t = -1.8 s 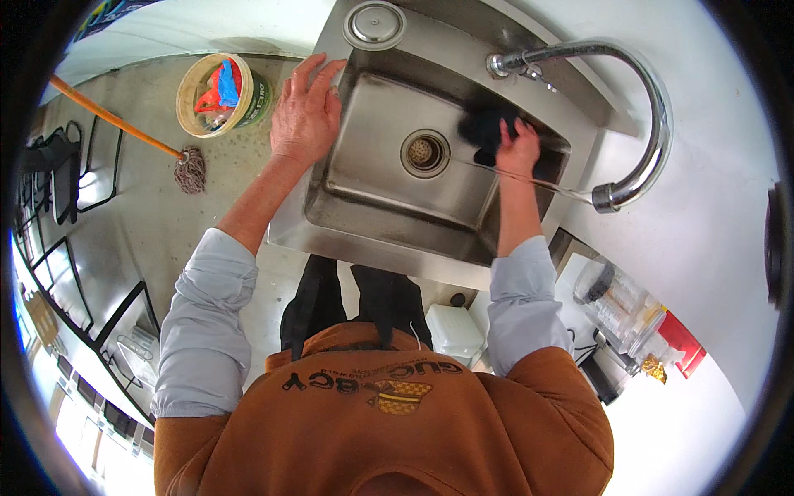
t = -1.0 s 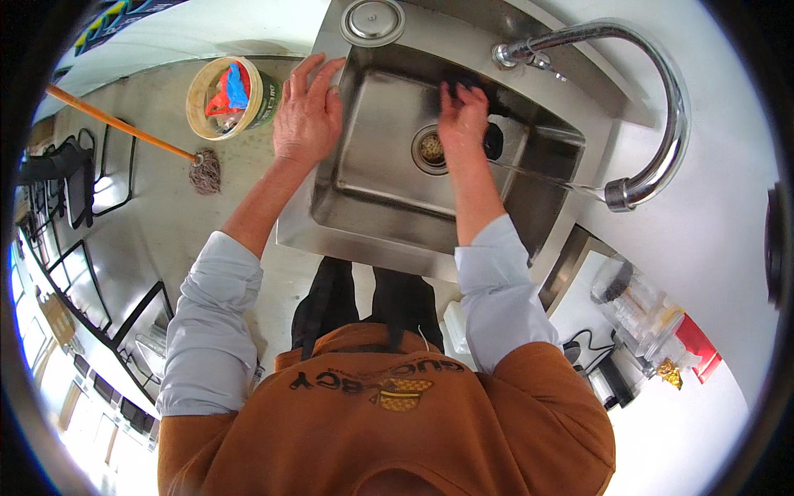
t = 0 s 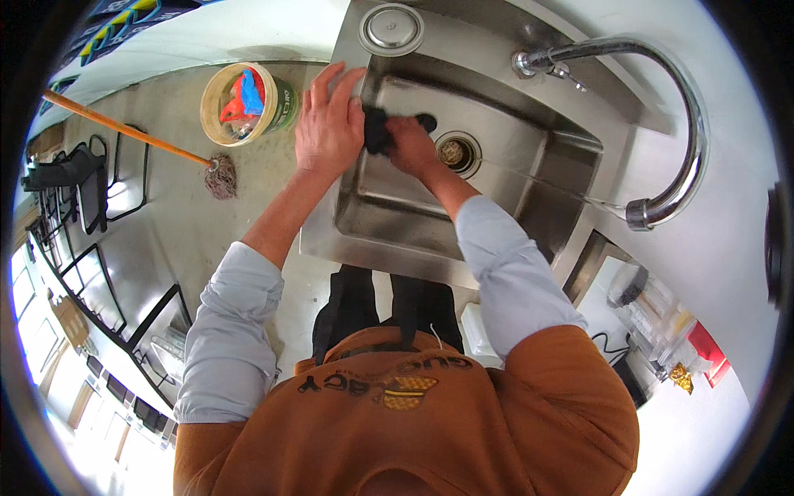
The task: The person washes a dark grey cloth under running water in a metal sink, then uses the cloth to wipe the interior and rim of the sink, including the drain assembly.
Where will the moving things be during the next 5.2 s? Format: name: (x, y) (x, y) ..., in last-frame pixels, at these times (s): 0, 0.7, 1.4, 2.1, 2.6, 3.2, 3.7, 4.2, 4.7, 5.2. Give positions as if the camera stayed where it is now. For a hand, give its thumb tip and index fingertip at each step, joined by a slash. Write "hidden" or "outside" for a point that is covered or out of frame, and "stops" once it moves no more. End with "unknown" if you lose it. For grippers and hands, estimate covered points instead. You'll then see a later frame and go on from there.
dark grey cloth: (382, 130) (428, 213) (506, 161) (530, 159) (530, 159) (530, 159) (520, 159) (490, 171) stops
metal drain strainer basket: (454, 154) (454, 154) (454, 154) (480, 165) (490, 163) (488, 176) (466, 155) (487, 172) (489, 173) (494, 169)
left hand: (354, 102)/(361, 71) (356, 101)/(364, 71) (355, 100)/(365, 70) (386, 128)/(398, 94) (435, 134)/(459, 148) (436, 133)/(459, 152) (418, 123)/(441, 135) (440, 136)/(455, 148) stops
right hand: (388, 144)/(387, 120) (440, 208)/(426, 198) (502, 164)/(499, 139) (464, 186)/(459, 177) (439, 207)/(434, 170) (480, 177)/(478, 166) (495, 166)/(496, 165) (442, 206)/(438, 160) (450, 211)/(443, 167) (447, 205)/(445, 168)

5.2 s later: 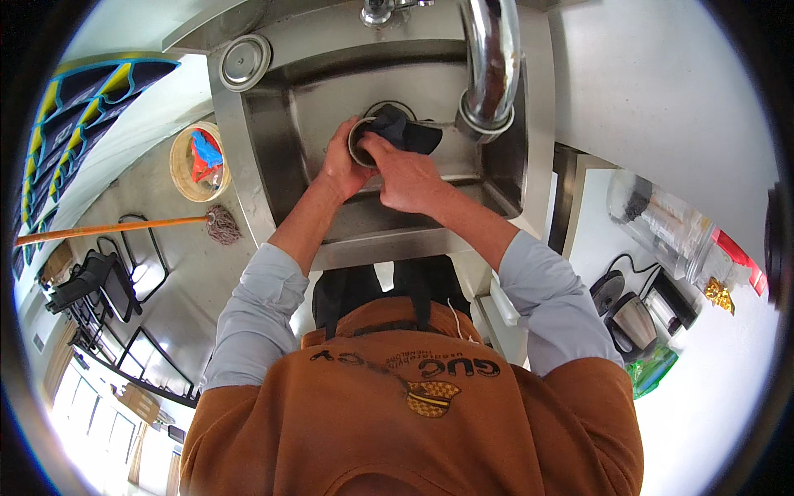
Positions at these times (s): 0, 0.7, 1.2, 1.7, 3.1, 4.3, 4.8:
dark grey cloth: (404, 133) (405, 139) (407, 140) (408, 142) (415, 140) (427, 132) (428, 134)
metal drain strainer basket: (366, 141) (365, 156) (368, 157) (365, 158) (378, 143) (393, 132) (392, 134)
left hand: (352, 119)/(378, 123) (353, 130)/(376, 137) (356, 126)/(382, 133) (356, 128)/(382, 134) (358, 116)/(383, 118) (384, 106)/(404, 108) (381, 109)/(404, 111)
right hand: (386, 183)/(367, 150) (391, 197)/(370, 168) (394, 198)/(375, 169) (384, 202)/(368, 171) (387, 191)/(370, 150) (408, 173)/(398, 134) (405, 175)/(397, 140)

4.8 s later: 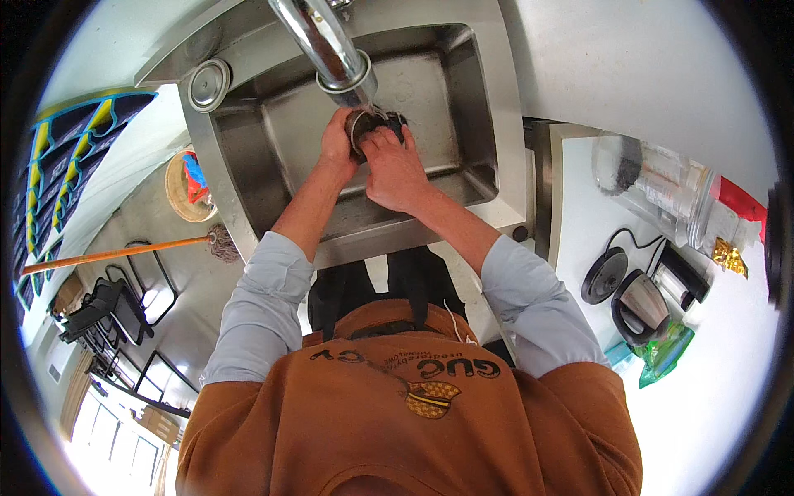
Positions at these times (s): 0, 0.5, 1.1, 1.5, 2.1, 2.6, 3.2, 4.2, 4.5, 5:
dark grey cloth: (390, 125) (388, 126) (392, 122) (386, 119) (381, 145) (389, 155) (421, 161) (394, 178) (432, 213) (418, 176)
metal drain strainer basket: (362, 131) (358, 136) (349, 138) (351, 140) (355, 119) (379, 132) (378, 118) (359, 128) (363, 126) (352, 122)
left hand: (347, 108)/(370, 107) (343, 114)/(370, 112) (342, 111)/(368, 110) (335, 102)/(361, 101) (331, 89)/(356, 86) (377, 115)/(377, 110) (401, 137)/(390, 87) (360, 120)/(352, 109) (365, 129)/(355, 112) (383, 107)/(398, 109)
right hand: (376, 170)/(364, 136) (375, 179)/(361, 143) (364, 171)/(349, 134) (376, 161)/(360, 143) (393, 146)/(389, 131) (382, 167)/(379, 149) (432, 151)/(429, 137) (439, 209)/(441, 196) (481, 252)/(485, 233) (443, 186)/(450, 182)

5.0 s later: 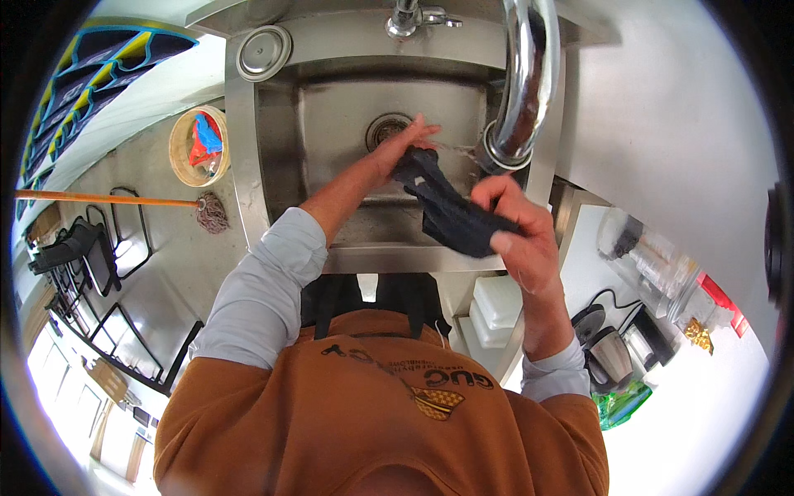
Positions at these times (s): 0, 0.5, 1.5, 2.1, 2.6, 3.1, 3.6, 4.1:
dark grey cloth: (449, 208) (429, 149) (421, 171) (411, 170) (414, 165) (340, 249) (388, 238) (398, 194)
left hand: (422, 128)/(433, 133) (426, 158)/(431, 110) (421, 175)/(428, 150) (442, 135)/(430, 133) (420, 145)/(429, 115) (331, 241)/(386, 211) (431, 132)/(427, 177) (407, 123)/(417, 139)
right hand: (493, 237)/(494, 232) (443, 145)/(435, 116) (441, 142)/(413, 148) (400, 169)/(393, 175) (402, 172)/(400, 176) (400, 266)/(351, 284) (369, 233)/(372, 225) (377, 197)/(386, 193)

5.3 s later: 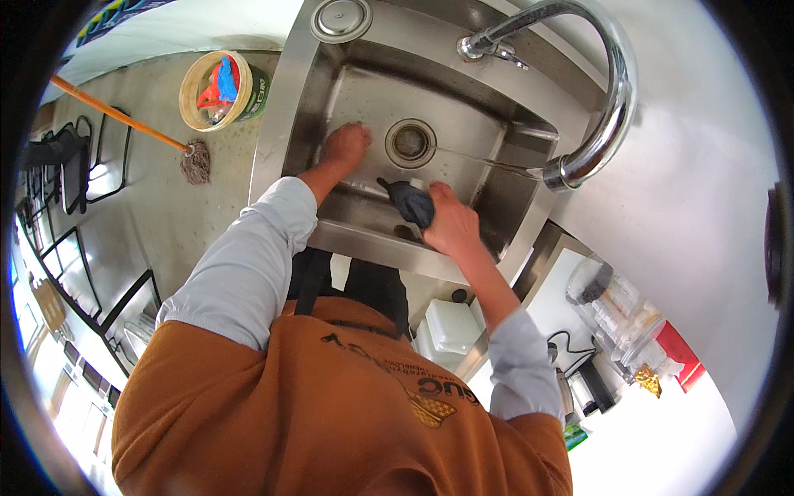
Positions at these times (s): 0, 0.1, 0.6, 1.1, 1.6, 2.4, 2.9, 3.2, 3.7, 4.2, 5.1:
dark grey cloth: (411, 202) (398, 190) (397, 203) (424, 231) (426, 242) (427, 258) (437, 274) (458, 245) (464, 230) (466, 222) (400, 168)
metal drain strainer basket: (411, 143) (411, 143) (413, 177) (444, 203) (442, 206) (454, 223) (460, 231) (487, 223) (492, 210) (492, 200) (417, 142)
left hand: (368, 142)/(364, 139) (366, 136)/(364, 135) (375, 151)/(382, 148) (393, 113)/(389, 88) (401, 136)/(401, 99) (457, 164)/(469, 132) (429, 214)/(452, 202) (395, 147)/(418, 137) (440, 105)/(436, 69) (521, 62)/(504, 27) (388, 180)/(397, 152)
right hand: (425, 225)/(431, 194) (418, 205)/(415, 179) (418, 219)/(411, 193) (434, 256)/(438, 227) (434, 270)/(437, 237) (436, 285)/(439, 255) (442, 302)/(450, 269) (455, 272)/(470, 245) (467, 257)/(476, 227) (467, 248)/(482, 218) (412, 183)/(411, 157)

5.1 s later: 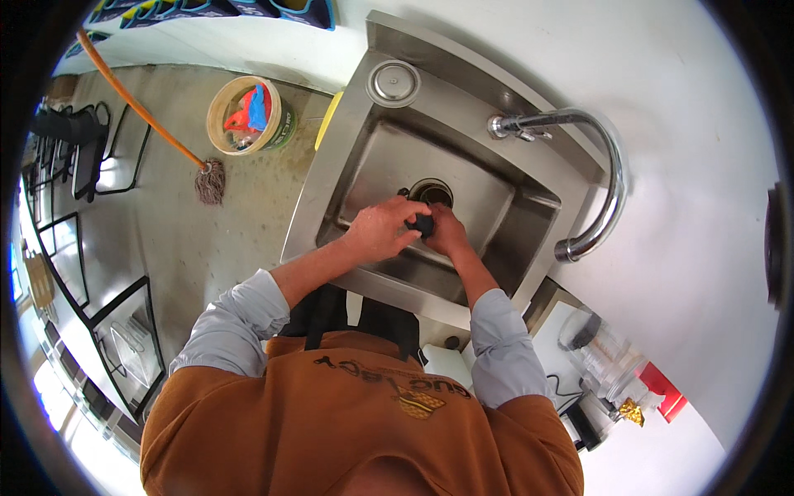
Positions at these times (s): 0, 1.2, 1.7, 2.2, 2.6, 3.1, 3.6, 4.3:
dark grey cloth: (419, 222) (274, 239) (333, 189) (359, 158) (381, 88) (359, 86) (293, 265) (471, 306)
left hand: (413, 234)/(424, 210) (245, 266)/(260, 225) (332, 205)/(335, 188) (359, 162)/(359, 162) (381, 93)/(382, 99) (356, 111)/(368, 103) (299, 288)/(299, 266) (453, 326)/(468, 322)
right hand: (426, 235)/(427, 212) (299, 272)/(319, 253) (302, 209)/(309, 186) (310, 215)/(310, 208) (313, 223)/(306, 214) (313, 214)/(312, 206) (319, 244)/(317, 225) (466, 409)/(478, 401)

